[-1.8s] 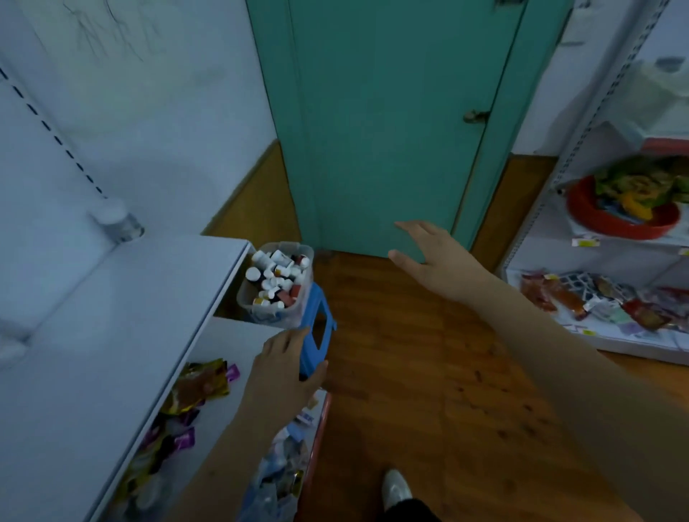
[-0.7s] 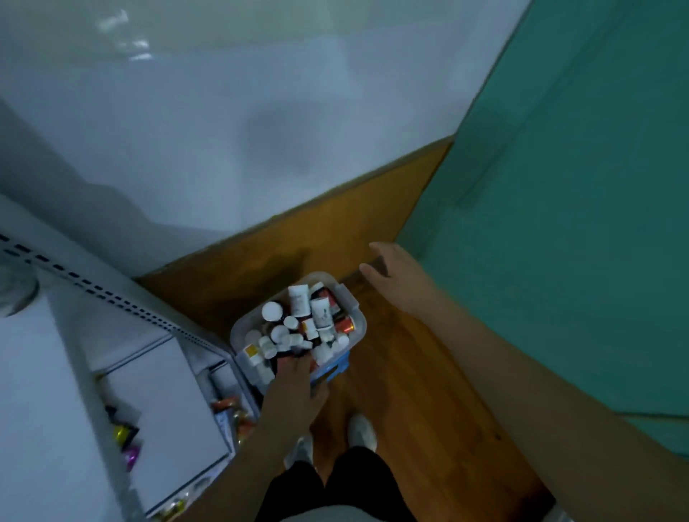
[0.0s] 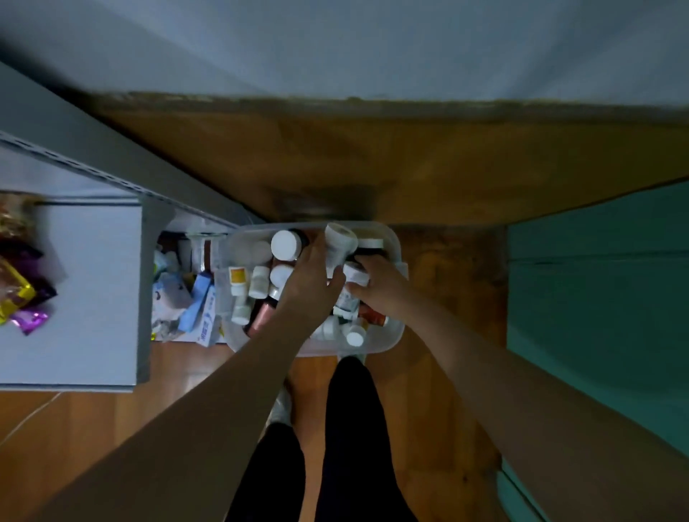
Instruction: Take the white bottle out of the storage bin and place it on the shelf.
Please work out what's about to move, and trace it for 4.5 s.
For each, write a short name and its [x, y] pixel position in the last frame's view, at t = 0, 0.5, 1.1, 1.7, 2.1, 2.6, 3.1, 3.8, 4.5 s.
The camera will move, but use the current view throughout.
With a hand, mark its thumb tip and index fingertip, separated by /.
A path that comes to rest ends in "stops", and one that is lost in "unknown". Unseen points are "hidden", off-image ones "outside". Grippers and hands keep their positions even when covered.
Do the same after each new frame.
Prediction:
white pill bottle: [338, 245] [353, 253] [274, 280] outside outside hidden hidden hidden hidden
white pill bottle: [350, 290] [341, 307] [326, 300] outside hidden hidden hidden hidden hidden
left hand: [339, 266]/[323, 232] [356, 269]/[348, 240] [280, 309]/[264, 274] outside unknown
right hand: [342, 287]/[350, 266] [330, 298]/[344, 285] [313, 288]/[327, 277] outside unknown

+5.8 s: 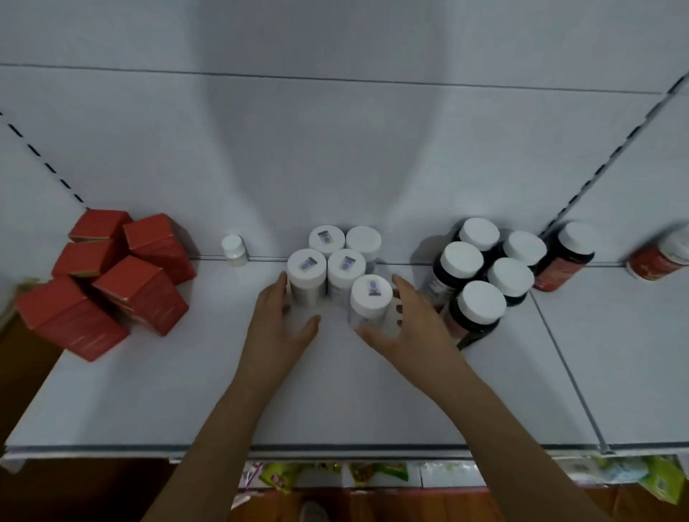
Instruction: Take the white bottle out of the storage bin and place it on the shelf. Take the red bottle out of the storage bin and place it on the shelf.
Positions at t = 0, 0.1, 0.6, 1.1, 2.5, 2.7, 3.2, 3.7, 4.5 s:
left hand: [316, 319]/[287, 273] [314, 328]/[282, 286] outside outside outside outside outside outside outside
right hand: [357, 324]/[389, 271] [372, 325]/[397, 276] outside outside outside outside outside outside outside

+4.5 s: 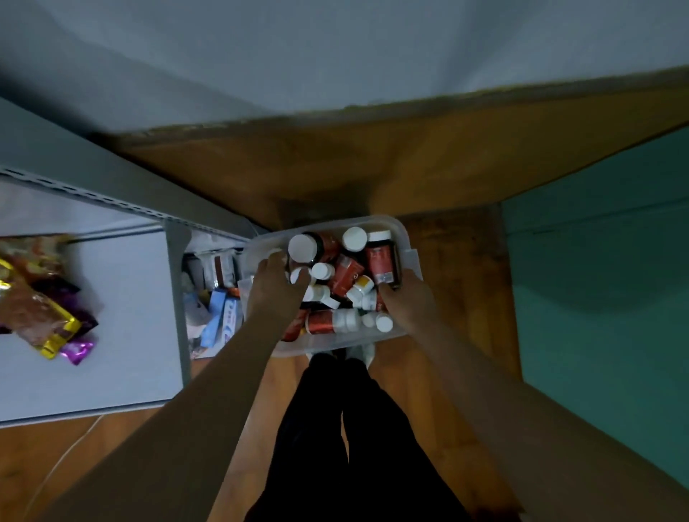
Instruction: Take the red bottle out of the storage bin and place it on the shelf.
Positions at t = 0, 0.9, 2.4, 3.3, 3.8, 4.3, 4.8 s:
left hand: [306, 269]/[286, 261] [310, 254]/[293, 243] unknown
right hand: [384, 282]/[392, 280] [363, 274]/[383, 273] unknown

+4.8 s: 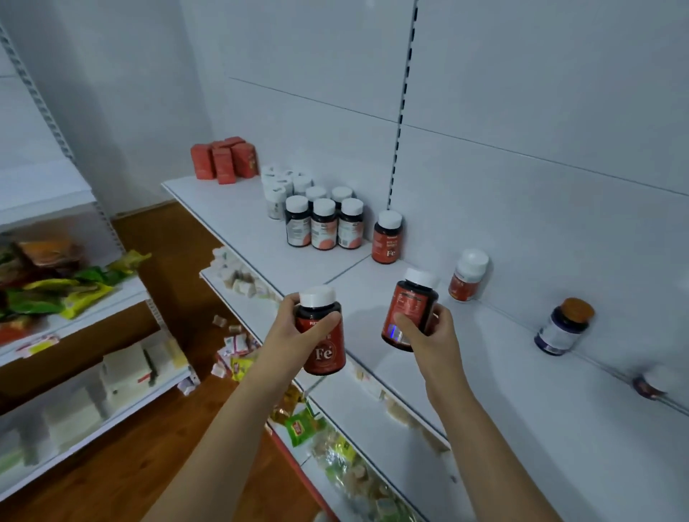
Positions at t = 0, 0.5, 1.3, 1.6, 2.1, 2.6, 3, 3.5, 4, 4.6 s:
red Fe bottle with white cap: [321, 332] [359, 260] [381, 263] [381, 263] [381, 263] hidden hidden hidden hidden hidden
red Fe bottle with white cap: [410, 310] [413, 253] [414, 251] [414, 251] [414, 251] hidden hidden hidden hidden hidden
left hand: [335, 312]/[317, 296] [365, 265]/[363, 234] [359, 278]/[375, 247] [340, 278]/[342, 271] [325, 511]/[385, 517] outside unknown
right hand: [395, 316]/[415, 304] [393, 261]/[413, 249] [412, 277]/[434, 270] [407, 286]/[431, 287] outside unknown

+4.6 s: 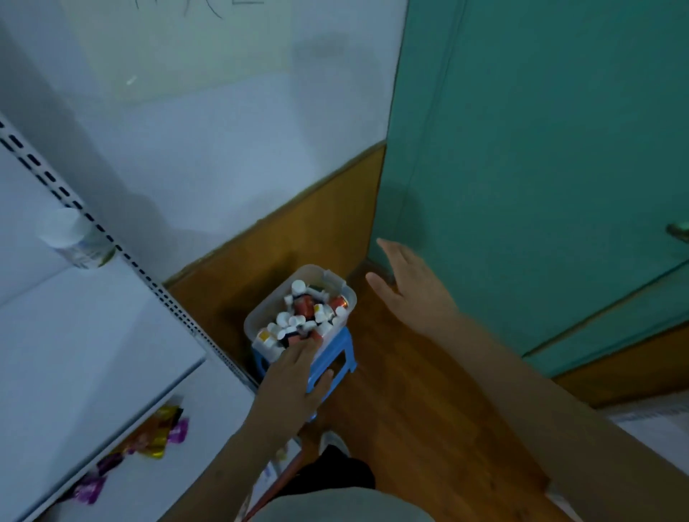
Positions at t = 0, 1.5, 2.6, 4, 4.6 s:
red Fe bottle with white cap: hidden [308, 324] [292, 305] outside hidden
red Fe bottle with white cap: [304, 306] [304, 308] [301, 271] outside hidden
left hand: [333, 367]/[320, 336] [302, 330]/[280, 335] [308, 303]/[283, 313] unknown
right hand: [368, 272]/[381, 239] [307, 299]/[298, 304] [317, 274]/[296, 263] outside unknown

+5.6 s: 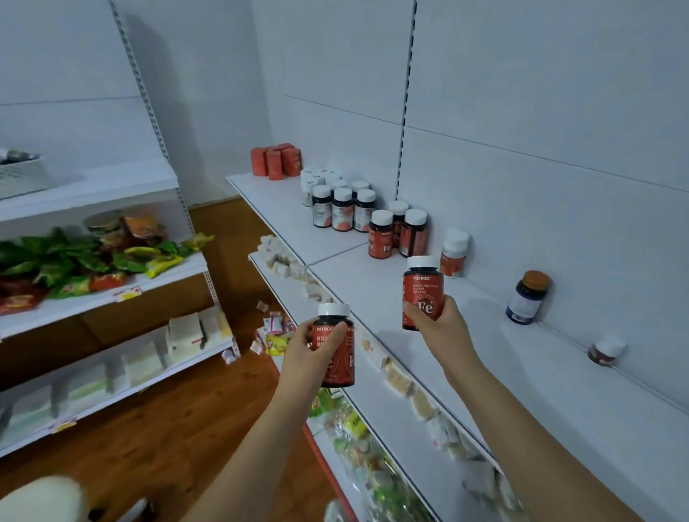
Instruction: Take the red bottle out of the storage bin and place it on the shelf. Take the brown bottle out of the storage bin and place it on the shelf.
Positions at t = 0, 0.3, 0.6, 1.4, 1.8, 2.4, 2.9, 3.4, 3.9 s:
red Fe bottle with white cap: [334, 346] [338, 265] [361, 246] [368, 238] [368, 238] hidden hidden hidden hidden
red Fe bottle with white cap: [422, 293] [407, 246] [397, 242] [394, 234] [394, 234] hidden hidden hidden hidden
left hand: [339, 323]/[326, 318] [347, 254]/[334, 242] [366, 258]/[359, 230] [346, 261]/[347, 248] [346, 328]/[358, 322] outside unknown
right hand: [404, 304]/[422, 297] [393, 260]/[411, 251] [383, 262]/[404, 259] [392, 280]/[407, 273] [407, 325]/[433, 326] unknown

